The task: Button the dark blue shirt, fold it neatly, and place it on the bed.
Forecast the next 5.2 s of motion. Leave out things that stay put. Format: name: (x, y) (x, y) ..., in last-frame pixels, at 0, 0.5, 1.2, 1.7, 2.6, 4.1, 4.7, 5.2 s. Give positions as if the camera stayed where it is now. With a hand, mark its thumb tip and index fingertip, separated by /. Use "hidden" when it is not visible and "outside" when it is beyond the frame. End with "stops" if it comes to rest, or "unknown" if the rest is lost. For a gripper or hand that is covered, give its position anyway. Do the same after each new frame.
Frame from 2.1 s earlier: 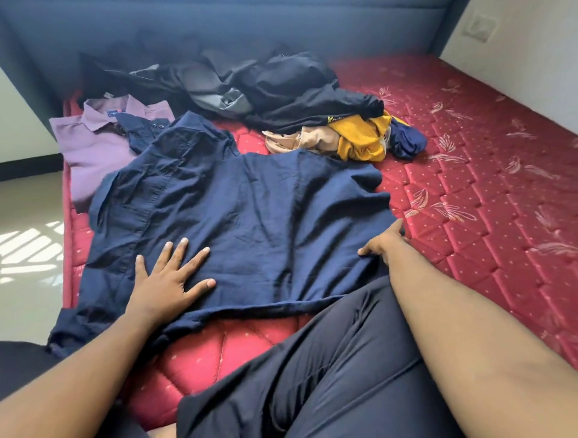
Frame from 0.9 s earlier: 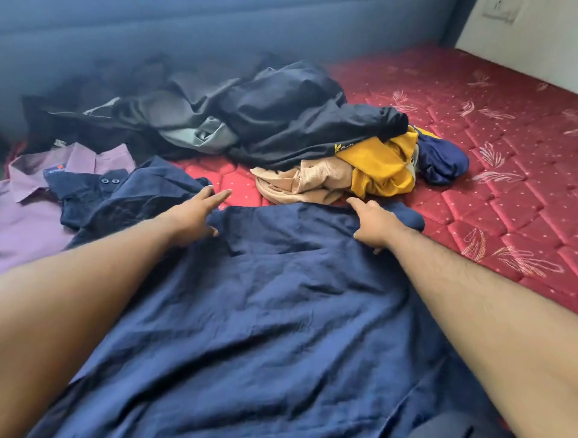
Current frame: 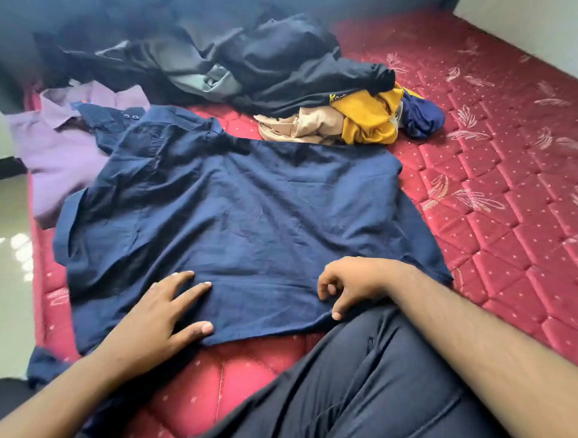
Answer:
dark blue shirt: (239, 230) (226, 229) (238, 210) (253, 210) (236, 208) (218, 215) (221, 214) (226, 212)
left hand: (212, 322)/(212, 286) (194, 319)/(184, 318) (137, 269)/(109, 249) (15, 219)/(49, 206) (84, 292)/(73, 275) (253, 287)/(253, 255) (279, 302)/(278, 260) (316, 310)/(329, 263)
right hand: (331, 315)/(325, 301) (364, 287)/(379, 284) (338, 226)/(343, 212) (256, 277)/(250, 243) (139, 244)/(93, 201) (357, 244)/(349, 216) (392, 229)/(401, 229) (426, 269)/(429, 258)

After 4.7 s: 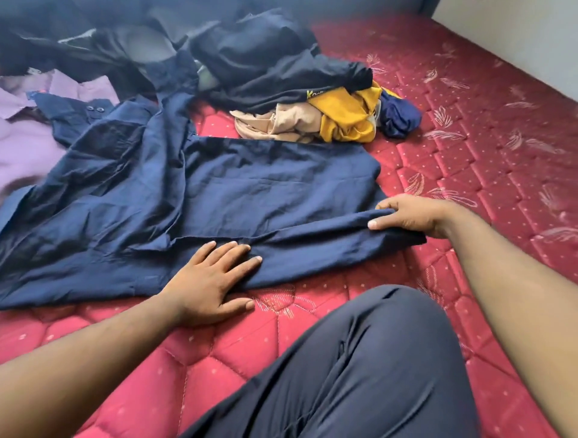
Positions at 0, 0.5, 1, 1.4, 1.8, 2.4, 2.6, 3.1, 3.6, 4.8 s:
dark blue shirt: (194, 212) (201, 210) (199, 208) (208, 207) (207, 213) (207, 213) (207, 213) (207, 213) (207, 213) (214, 211)
left hand: (255, 303)/(256, 260) (292, 310)/(307, 262) (302, 250)/(301, 232) (310, 260)/(298, 222) (264, 211)/(262, 188) (222, 270)/(224, 249) (147, 280)/(138, 263) (177, 289)/(183, 257) (238, 271)/(241, 249) (315, 269)/(312, 248)
right hand: (369, 228)/(377, 228) (403, 268)/(406, 257) (407, 234)/(418, 237) (401, 227)/(412, 227) (353, 211)/(361, 193) (247, 231)/(253, 190) (181, 279)/(201, 236) (187, 276)/(195, 231) (281, 259)/(280, 267) (377, 228)/(376, 224)

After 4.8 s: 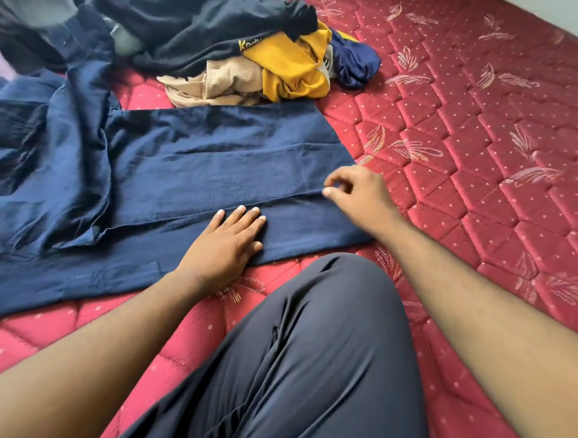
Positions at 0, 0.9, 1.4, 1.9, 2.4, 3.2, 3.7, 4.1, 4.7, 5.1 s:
dark blue shirt: (135, 194) (135, 197) (135, 197) (153, 200) (152, 200) (112, 206) (138, 203) (113, 199) (127, 193) (151, 192)
left hand: (259, 243)/(260, 221) (49, 305)/(55, 260) outside (22, 271)/(9, 238) (31, 269)/(13, 236) (91, 273)/(87, 236) (83, 292)/(64, 260) (87, 295)/(62, 253) (103, 284)/(105, 248) (120, 260)/(128, 246)
right hand: (324, 191)/(322, 186) (232, 250)/(218, 198) (111, 283)/(146, 236) (76, 142)/(47, 139) (114, 115)/(110, 107) (138, 318)/(140, 294) (134, 227)/(149, 228) (208, 74)/(200, 75) (268, 141)/(276, 150) (283, 187)/(271, 157)

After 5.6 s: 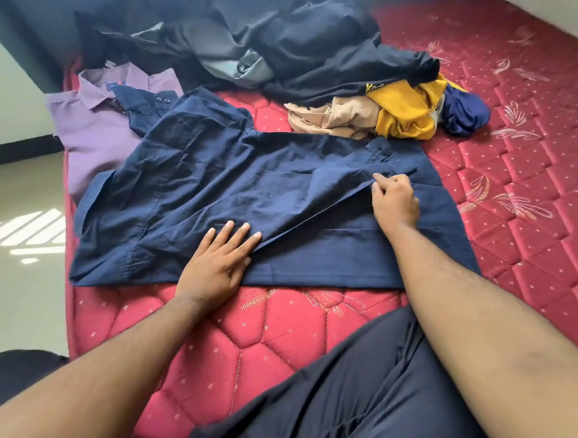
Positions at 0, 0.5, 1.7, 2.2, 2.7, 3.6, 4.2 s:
dark blue shirt: (257, 203) (253, 204) (243, 215) (242, 205) (242, 211) (243, 210) (257, 206)
left hand: (245, 259)/(254, 233) (246, 260)/(255, 237) (224, 260)/(256, 234) (234, 261)/(258, 238) (219, 277)/(250, 255) (259, 289)/(260, 258) (279, 250)/(263, 211)
right hand: (378, 183)/(378, 175) (384, 205)/(366, 181) (436, 263)/(432, 254) (439, 256)/(444, 244) (461, 272)/(468, 251) (453, 261)/(478, 247) (346, 250)/(354, 212)

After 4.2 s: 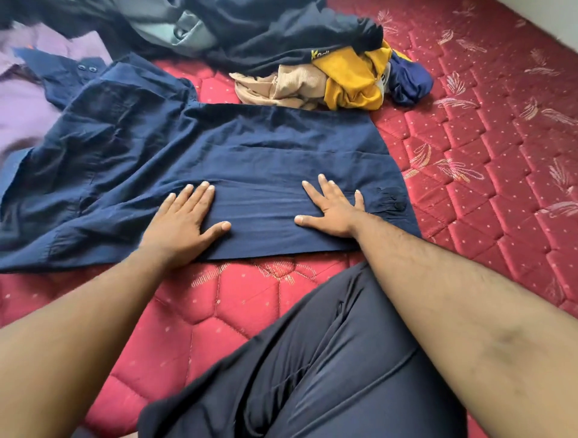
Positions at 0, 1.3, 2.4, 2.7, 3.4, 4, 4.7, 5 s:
dark blue shirt: (194, 176) (194, 176) (210, 183) (203, 184) (199, 187) (196, 178) (186, 221) (180, 231)
left hand: (226, 224)/(209, 187) (106, 232)/(111, 196) (3, 264)/outside outside/(10, 237) (122, 278)/(124, 274) (95, 252)/(123, 216) (73, 341)/(112, 289) (129, 330)/(130, 294)
right hand: (296, 220)/(304, 183) (191, 245)/(196, 200) (194, 261)/(194, 218) (155, 269)/(148, 229) (264, 251)/(250, 220) (307, 242)/(298, 226) (315, 270)/(312, 259) (299, 291)/(295, 247)

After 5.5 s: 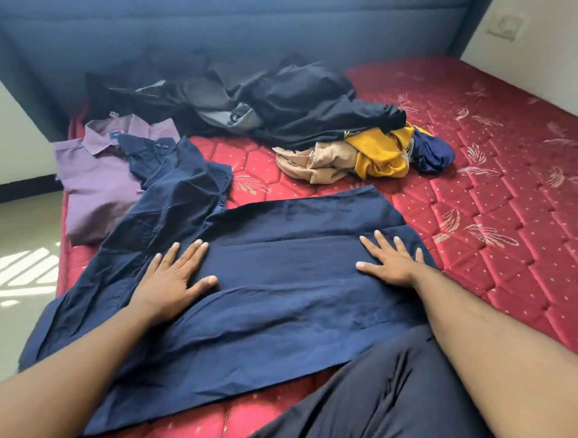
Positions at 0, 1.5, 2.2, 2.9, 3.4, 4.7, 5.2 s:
dark blue shirt: (230, 284) (237, 308) (244, 323) (295, 296) (307, 294) (299, 269) (297, 267)
left hand: (212, 278)/(204, 243) (217, 284)/(211, 274) (308, 263)/(300, 250) (361, 240)/(350, 232) (362, 234)/(362, 229) (390, 269)/(381, 228) (389, 270)/(377, 229)
right hand: (356, 264)/(363, 237) (391, 253)/(380, 251) (396, 237)/(381, 235) (396, 222)/(393, 229) (443, 222)/(440, 216) (412, 224)/(413, 186) (402, 237)/(411, 253)

